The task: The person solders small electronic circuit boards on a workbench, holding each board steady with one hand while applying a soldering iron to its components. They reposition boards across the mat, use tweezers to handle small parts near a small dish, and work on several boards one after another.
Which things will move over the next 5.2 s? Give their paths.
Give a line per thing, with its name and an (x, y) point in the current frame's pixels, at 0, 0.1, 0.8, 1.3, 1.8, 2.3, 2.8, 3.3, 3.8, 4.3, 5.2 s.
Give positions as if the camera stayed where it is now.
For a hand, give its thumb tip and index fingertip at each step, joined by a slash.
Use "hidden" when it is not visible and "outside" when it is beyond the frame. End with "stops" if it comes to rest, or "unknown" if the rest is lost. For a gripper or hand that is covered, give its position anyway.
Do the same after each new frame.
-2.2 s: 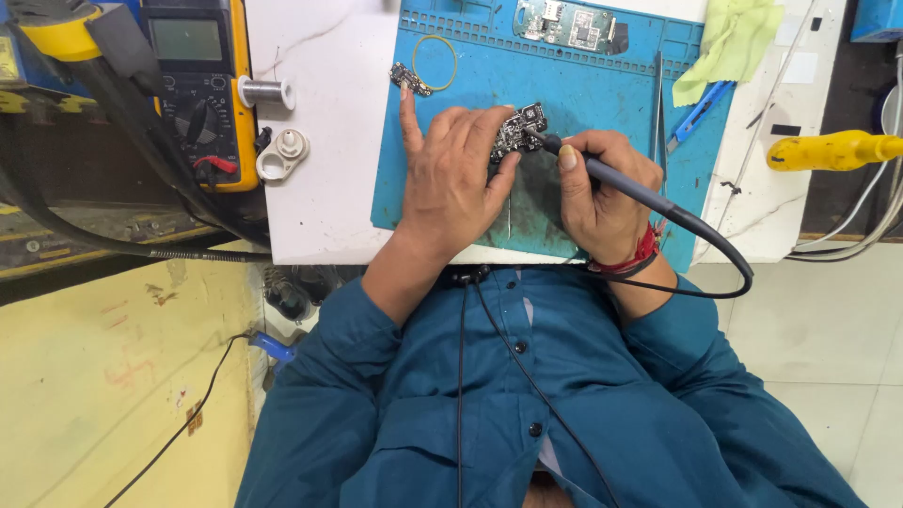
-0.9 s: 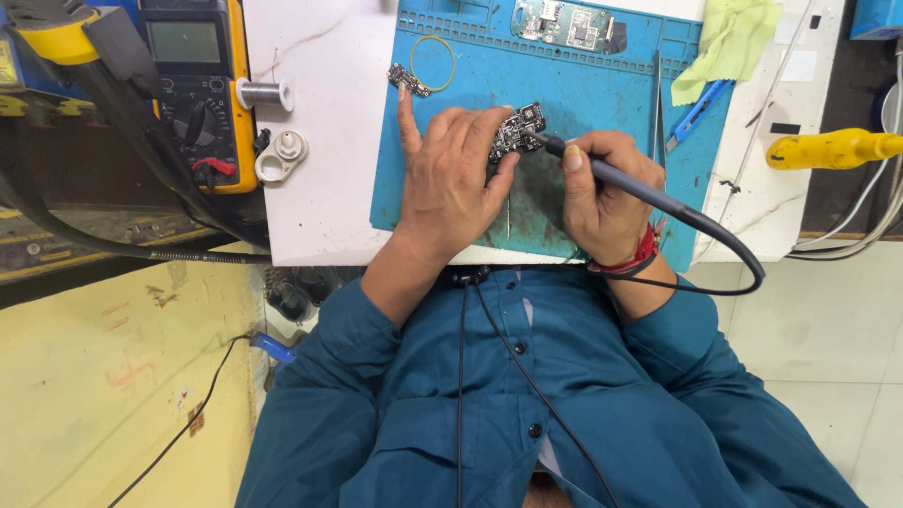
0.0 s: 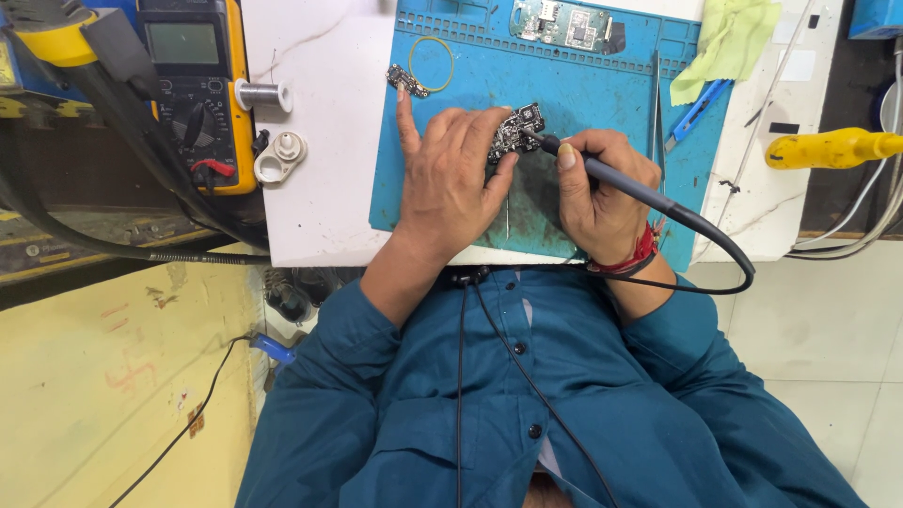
left hand: (513, 159)/(505, 107) (513, 159)/(504, 108) (514, 159)/(505, 107) (513, 158)/(504, 106) (513, 158)/(504, 107) (514, 158)/(504, 106) (514, 159)/(505, 107) (516, 159)/(505, 104) (520, 169)/(493, 81) stops

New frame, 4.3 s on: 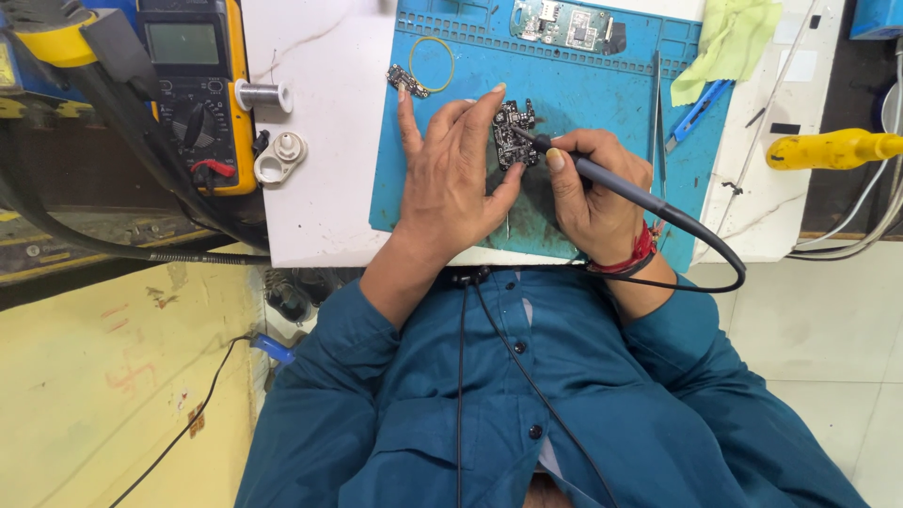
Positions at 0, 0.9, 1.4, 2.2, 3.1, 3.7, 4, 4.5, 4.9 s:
right hand: (552, 147)/(561, 140) (553, 146)/(563, 138) (554, 146)/(562, 139) (554, 146)/(563, 140) (572, 147)/(591, 126) (562, 145)/(573, 142) (554, 144)/(568, 140) stops

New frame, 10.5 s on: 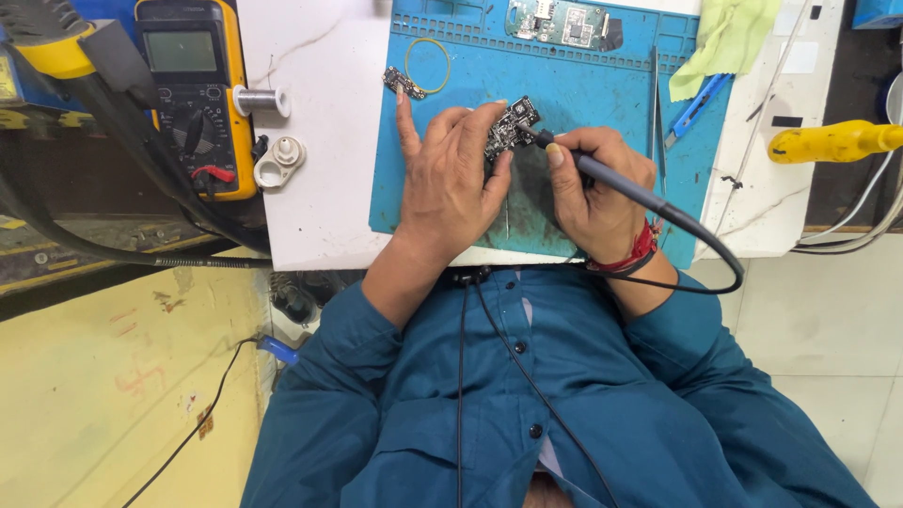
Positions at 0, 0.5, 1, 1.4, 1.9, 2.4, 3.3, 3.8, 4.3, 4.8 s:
grey soldering iron: (612, 178) (583, 176) (577, 172) (611, 185) (602, 188) stops
left hand: (509, 158)/(498, 100) (507, 159)/(500, 102) (502, 158)/(490, 103) (519, 176)/(495, 99) stops
right hand: (552, 143)/(565, 141) (551, 140)/(555, 114) (544, 148)/(563, 109) (566, 148)/(570, 137) (555, 153)/(560, 151) stops

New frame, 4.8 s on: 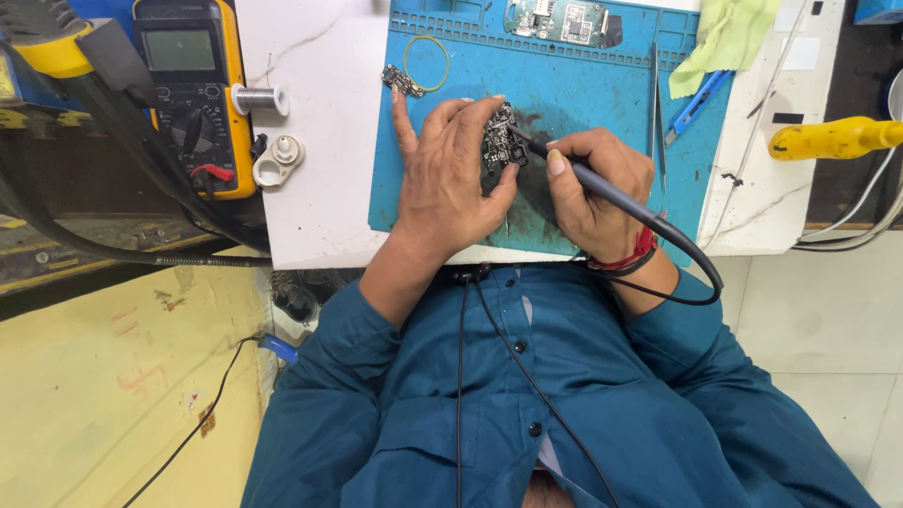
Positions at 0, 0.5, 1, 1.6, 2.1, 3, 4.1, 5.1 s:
right hand: (553, 151)/(558, 148) (552, 150)/(558, 148) (552, 151)/(557, 148) (550, 153)/(555, 149) (548, 153)/(552, 149) (558, 150)/(565, 141) (535, 155)/(547, 146) (539, 155)/(549, 149)

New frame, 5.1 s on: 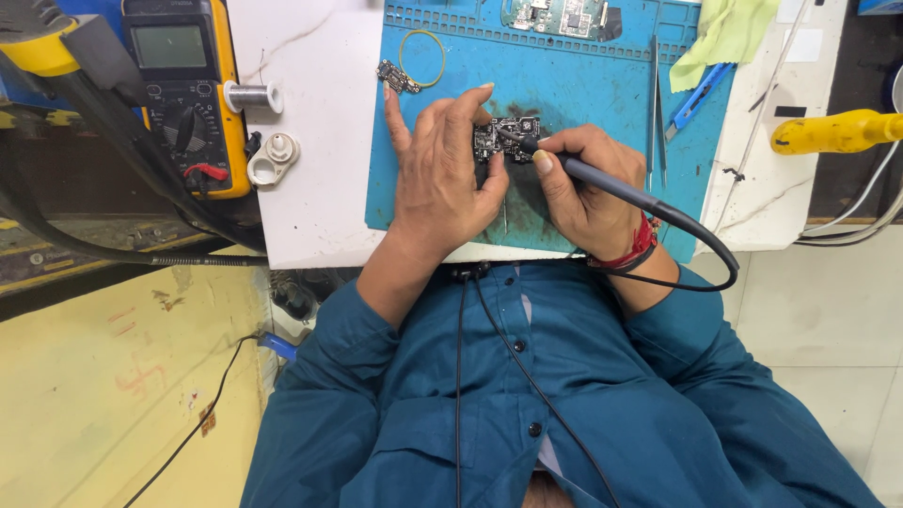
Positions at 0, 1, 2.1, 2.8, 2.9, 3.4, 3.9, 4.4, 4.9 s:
grey soldering iron: (601, 179) (601, 180) (601, 180) (601, 180) (601, 180) (600, 180) (601, 180) (592, 171) (551, 158)
left hand: (500, 159)/(486, 86) (500, 159)/(485, 86) (500, 159)/(485, 86) (500, 160)/(485, 87) (500, 159)/(486, 87) (499, 159)/(487, 86) (500, 159)/(486, 85) (498, 153)/(489, 87) (425, 107)/(394, 36)
right hand: (538, 150)/(548, 144) (537, 150)/(547, 146) (538, 150)/(548, 147) (538, 151)/(548, 146) (537, 151)/(547, 147) (538, 150)/(547, 147) (539, 151)/(548, 149) (553, 137)/(557, 118) (520, 154)/(528, 106)

